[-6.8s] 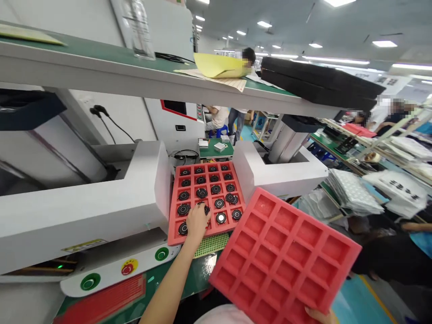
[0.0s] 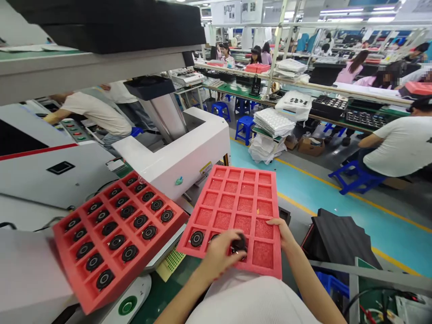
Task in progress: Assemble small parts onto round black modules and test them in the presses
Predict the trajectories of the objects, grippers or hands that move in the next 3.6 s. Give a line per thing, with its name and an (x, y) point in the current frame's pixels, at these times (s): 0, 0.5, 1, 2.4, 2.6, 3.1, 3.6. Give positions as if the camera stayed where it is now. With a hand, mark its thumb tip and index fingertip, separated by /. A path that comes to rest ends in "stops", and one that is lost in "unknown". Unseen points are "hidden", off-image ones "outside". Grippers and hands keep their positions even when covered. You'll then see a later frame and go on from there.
red foam compartment tray: (234, 217) (241, 220) (247, 223) (221, 244) (211, 256) (159, 293) (137, 285)
round black module: (196, 238) (202, 243) (207, 247) (194, 315) outside outside outside
round black module: (215, 238) (220, 244) (225, 250) (220, 295) (215, 314) outside outside
round black module: (238, 245) (243, 252) (247, 258) (246, 279) (240, 289) (203, 296) (181, 293)
round black module: hidden hidden (270, 263) (266, 265) (259, 269) (217, 263) (200, 264)
round black module: hidden hidden hidden (187, 283) (176, 311) outside outside
left hand: (237, 246)/(233, 236) (235, 242)/(235, 241) (131, 207)/(122, 207) (172, 282)/(177, 278) (159, 319)/(167, 312) outside outside

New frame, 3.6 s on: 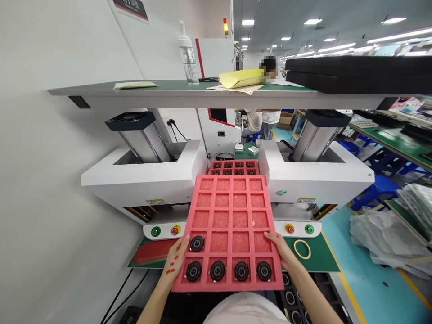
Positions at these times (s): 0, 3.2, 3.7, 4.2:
red foam compartment tray: (229, 230) (230, 200) (230, 200) hidden
right hand: (265, 236)/(260, 232) (257, 309)/(263, 307) (256, 304)/(261, 304) (245, 292)/(248, 287)

